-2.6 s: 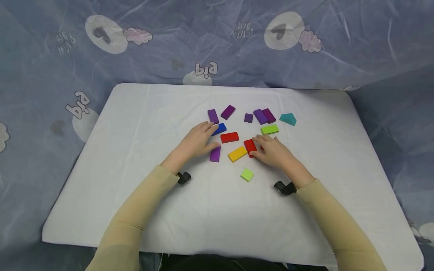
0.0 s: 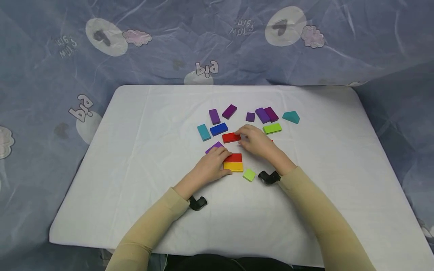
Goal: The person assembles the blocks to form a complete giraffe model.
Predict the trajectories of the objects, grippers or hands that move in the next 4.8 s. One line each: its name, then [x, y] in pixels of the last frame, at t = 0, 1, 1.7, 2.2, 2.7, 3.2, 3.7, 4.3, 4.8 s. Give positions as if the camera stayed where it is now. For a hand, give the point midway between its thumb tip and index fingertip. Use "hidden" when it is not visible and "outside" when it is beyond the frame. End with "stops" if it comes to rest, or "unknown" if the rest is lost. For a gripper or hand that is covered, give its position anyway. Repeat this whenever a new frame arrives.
red rectangular block: [231, 138] [254, 161] [252, 165] stops
lime green rectangular block: [273, 129] [273, 129] [273, 129] [270, 129] [272, 128] [256, 144] [251, 156] stops
right hand: [242, 139] [261, 163] [258, 168] [277, 132] [279, 129] [263, 145] [258, 159] [258, 164] [257, 163]

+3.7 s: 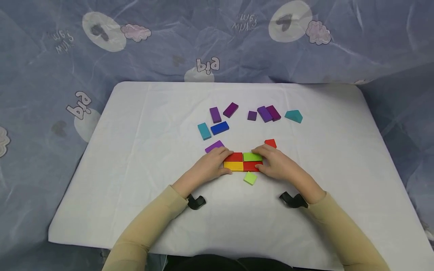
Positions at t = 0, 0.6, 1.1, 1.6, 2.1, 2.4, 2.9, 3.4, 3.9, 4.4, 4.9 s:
purple rectangular block: [214, 146] [214, 146] [214, 146] [216, 148] [211, 155] [216, 178] [224, 185] [227, 181] stops
left hand: [238, 163] [238, 163] [239, 162] [223, 149] [215, 156] [220, 180] [228, 185] [232, 183] [231, 162] [257, 180] [252, 184]

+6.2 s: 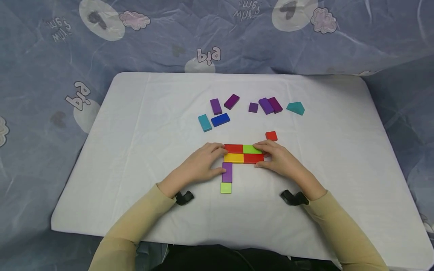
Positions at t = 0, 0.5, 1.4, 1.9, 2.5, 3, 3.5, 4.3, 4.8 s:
dark magenta rectangular block: [275, 105] [275, 105] [276, 105] [274, 107] [284, 111] [264, 170] [259, 179] [258, 175] [260, 173]
left hand: [232, 163] [235, 155] stops
right hand: [259, 156] [259, 156] [285, 105] [284, 108] [291, 115] [273, 172] [261, 181] [259, 177] [263, 176]

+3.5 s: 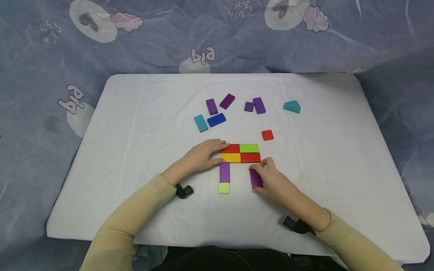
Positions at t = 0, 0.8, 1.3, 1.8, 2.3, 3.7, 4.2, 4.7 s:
red square block: [268, 135] [268, 135] [268, 135] [267, 135] [270, 140] [259, 187] stops
right hand: [258, 180] [255, 176] [259, 175] [272, 145] [274, 142] [264, 190] [270, 123] [263, 106]

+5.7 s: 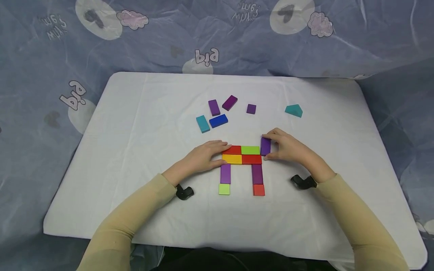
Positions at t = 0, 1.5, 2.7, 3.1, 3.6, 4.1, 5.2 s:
dark magenta rectangular block: [229, 102] [230, 103] [262, 118] [267, 126] stops
right hand: [269, 147] [240, 102] [268, 118] [273, 126] [272, 129] [272, 129] [257, 156]

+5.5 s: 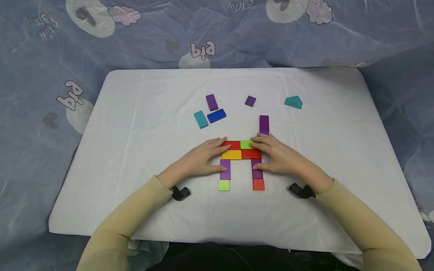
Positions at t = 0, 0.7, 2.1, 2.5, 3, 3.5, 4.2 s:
violet rectangular block: [264, 134] [264, 134] [265, 139] [266, 139] [266, 145] stops
blue rectangular block: [216, 115] [216, 115] [216, 115] [216, 115] [216, 115] [217, 117] [245, 98]
left hand: [233, 157] [234, 167] [231, 148] stops
right hand: [257, 156] [258, 170] [268, 135] [268, 136] [265, 128] [224, 117] [252, 102]

